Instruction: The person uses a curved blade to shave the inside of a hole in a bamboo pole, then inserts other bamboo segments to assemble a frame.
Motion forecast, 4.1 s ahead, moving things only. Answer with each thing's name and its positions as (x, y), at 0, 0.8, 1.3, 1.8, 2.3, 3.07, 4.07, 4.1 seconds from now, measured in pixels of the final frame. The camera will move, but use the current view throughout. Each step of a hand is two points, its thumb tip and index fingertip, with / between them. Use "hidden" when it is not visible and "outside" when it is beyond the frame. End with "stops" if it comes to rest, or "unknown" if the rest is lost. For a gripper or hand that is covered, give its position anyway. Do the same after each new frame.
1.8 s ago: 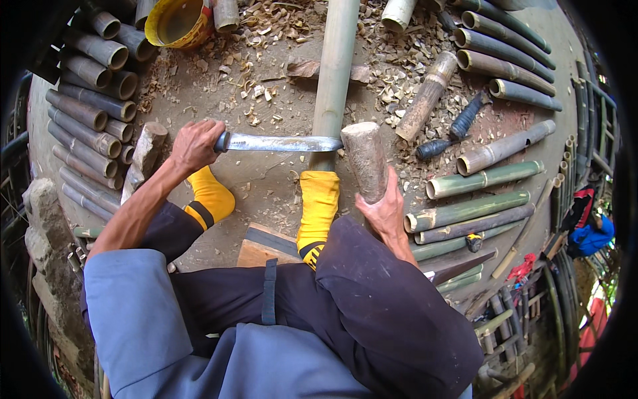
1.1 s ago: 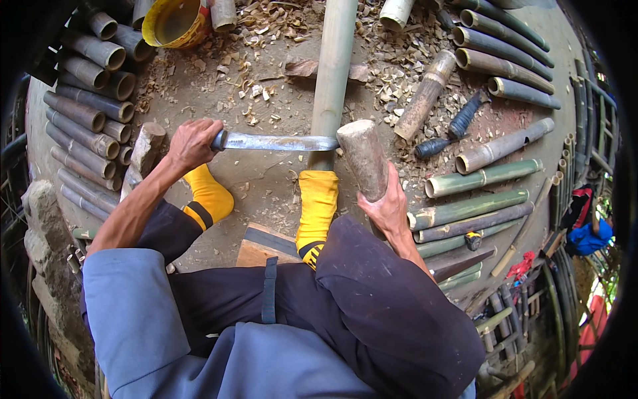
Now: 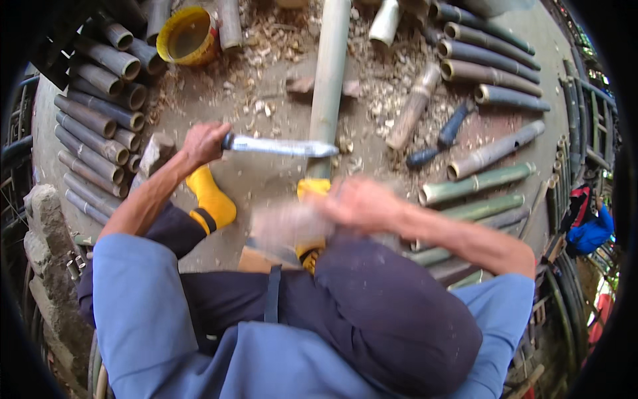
long straight machete: (271, 147) (275, 139) (282, 165) (273, 114) (277, 112) (278, 110) (271, 121) (270, 121)
wooden log mallet: (297, 221) (329, 163) (393, 131) (371, 154) (367, 152) (398, 70) (360, 131) (368, 130)
left hand: (219, 146)/(223, 137) (223, 138)/(229, 127) (231, 181)/(231, 163) (218, 121)/(217, 108) (227, 115)/(223, 104) (227, 116)/(225, 107) (225, 127)/(224, 119) (225, 128)/(224, 120)
right hand: (344, 197)/(323, 177) (349, 201)/(330, 169) (376, 166)/(410, 123) (359, 182)/(397, 140) (358, 179)/(390, 137) (354, 110)/(393, 52) (354, 153)/(382, 102) (358, 151)/(390, 103)

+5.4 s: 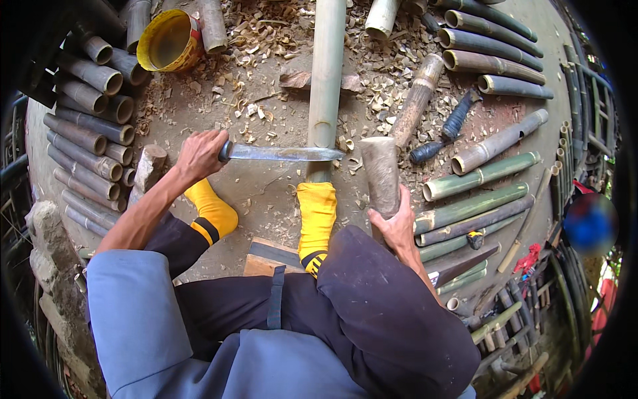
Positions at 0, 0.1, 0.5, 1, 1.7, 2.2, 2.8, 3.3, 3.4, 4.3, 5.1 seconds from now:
long straight machete: (272, 154) (270, 151) (275, 146) (275, 137) (278, 123) (269, 153) (489, 190) stops
wooden log mallet: (383, 184) (360, 194) (320, 257) (310, 200) (412, 146) (377, 186) (358, 209) stops
curved blade with black wrapped handle: (458, 116) (458, 116) (458, 116) (458, 116) (458, 116) (458, 116) (458, 116) (458, 116) (464, 106) (436, 164) (191, 38)
left hand: (220, 153)/(220, 142) (217, 150)/(219, 138) (219, 139)/(222, 129) (222, 134)/(223, 125) (227, 138)/(227, 127) (228, 143)/(227, 136) (328, 157)/(334, 133) (287, 151)/(287, 134) (294, 149)/(292, 132) (279, 119)/(278, 110) (259, 135)/(256, 127)
right hand: (370, 212)/(398, 182) (364, 224)/(386, 186) (358, 225)/(336, 198) (351, 206)/(335, 171) (399, 173)/(428, 138) (368, 218)/(395, 188) (456, 219)/(466, 220) (450, 121)/(465, 116) (449, 111)/(466, 105) (411, 190)/(425, 173) (205, 47)/(203, 32)

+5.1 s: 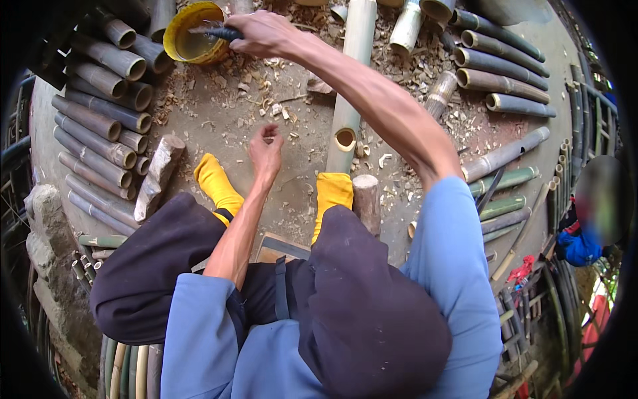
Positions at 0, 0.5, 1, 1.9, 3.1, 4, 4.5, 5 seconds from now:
curved blade with black wrapped handle: (223, 33) (368, 183) (361, 178) (378, 123) (370, 163) (297, 132) (299, 180) (296, 166)
left hand: (278, 134)/(275, 126) (365, 166)/(374, 172) (357, 160)/(369, 167) (346, 138)/(363, 132) (377, 168)/(386, 173) (272, 134)/(272, 125) (280, 197)/(274, 182) (262, 166)/(263, 154)
right hand: (237, 44)/(236, 29) (378, 200)/(372, 164) (380, 190)/(363, 164) (369, 141)/(372, 134) (376, 168)/(371, 153) (296, 142)/(295, 122) (299, 180)/(288, 168) (293, 171)/(287, 148)

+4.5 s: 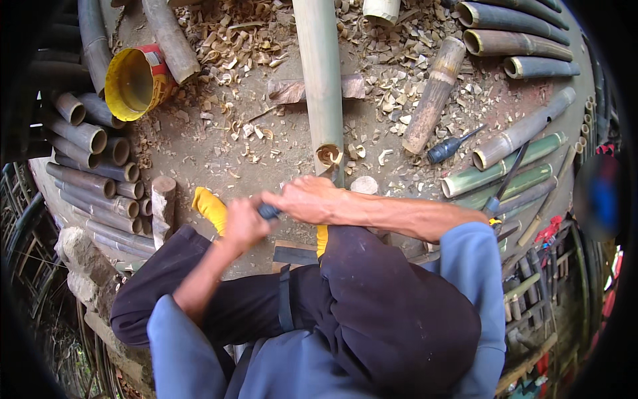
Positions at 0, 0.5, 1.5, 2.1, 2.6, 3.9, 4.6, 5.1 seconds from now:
curved blade with black wrapped handle: (291, 199) (281, 192) (274, 184) (284, 191) (277, 160) (282, 153) (369, 176) (360, 168)
left hand: (277, 219)/(268, 204) (247, 202)/(245, 187) (256, 208)/(254, 189) (270, 218)/(265, 203) (242, 164)/(245, 153) (242, 155)/(242, 142) (354, 239)/(344, 198) (357, 155)/(371, 160)
right hand: (289, 204)/(274, 195) (280, 199)/(266, 179) (275, 188)/(263, 182) (280, 195)/(266, 192) (280, 166)/(266, 145) (282, 160)/(273, 139) (356, 199)/(361, 162) (380, 183)/(370, 157)

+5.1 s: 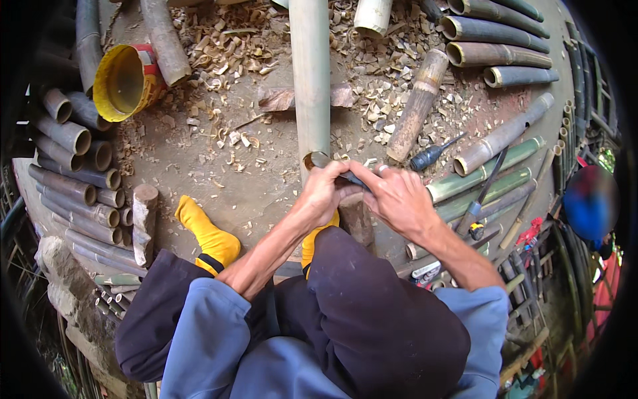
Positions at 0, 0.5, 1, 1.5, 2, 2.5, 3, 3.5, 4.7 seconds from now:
curved blade with black wrapped handle: (349, 176) (374, 153) (342, 194) (345, 178) (357, 175) (266, 194) (282, 214) (280, 211) (273, 160)
left hand: (345, 163)/(359, 168) (337, 158)/(352, 149) (335, 183)/(343, 194) (345, 163)/(354, 168) (372, 207)/(373, 185) (234, 208)/(232, 185) (278, 241)/(270, 229) (276, 234)/(268, 217) (232, 173)/(230, 157)
right hand: (369, 190)/(359, 164) (373, 161)/(352, 151) (352, 211)/(336, 184) (361, 186)/(354, 166) (362, 171)/(364, 168) (270, 200)/(259, 173) (283, 218)/(276, 213) (281, 217)/(278, 214) (280, 180)/(276, 140)

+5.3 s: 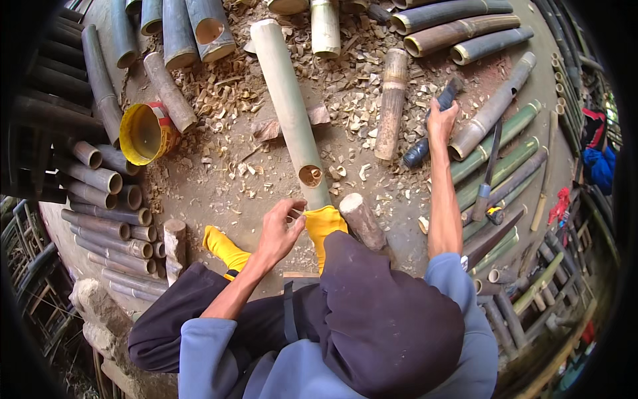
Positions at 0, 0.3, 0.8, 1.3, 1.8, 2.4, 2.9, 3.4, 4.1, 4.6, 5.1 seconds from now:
curved blade with black wrapped handle: (446, 98) (436, 105) (436, 105) (436, 105) (436, 105) (436, 105) (436, 105) (436, 105) (440, 97) (419, 146) (359, 198)
short brown bamboo segment: (391, 105) (391, 105) (378, 194) (352, 200) (338, 177) (311, 188) (318, 197) (304, 194) (319, 218) (306, 199) (235, 171)
left hand: (302, 218)/(303, 203) (328, 198)/(334, 184) (346, 193)/(358, 178) (380, 214)/(379, 194) (360, 204)/(341, 167) (318, 192)/(306, 157) (319, 185)/(323, 163) (312, 183)/(312, 150) (259, 215)/(270, 180) (298, 216)/(314, 202) (325, 206)/(332, 200)
right hand: (432, 98)/(452, 101) (377, 142)/(400, 119) (406, 248)/(405, 217) (375, 243)/(366, 226) (301, 257)/(288, 206) (295, 231)/(289, 189) (302, 219)/(320, 201) (270, 198)/(278, 177) (428, 95)/(449, 89) (410, 155)/(412, 139) (376, 210)/(349, 182)

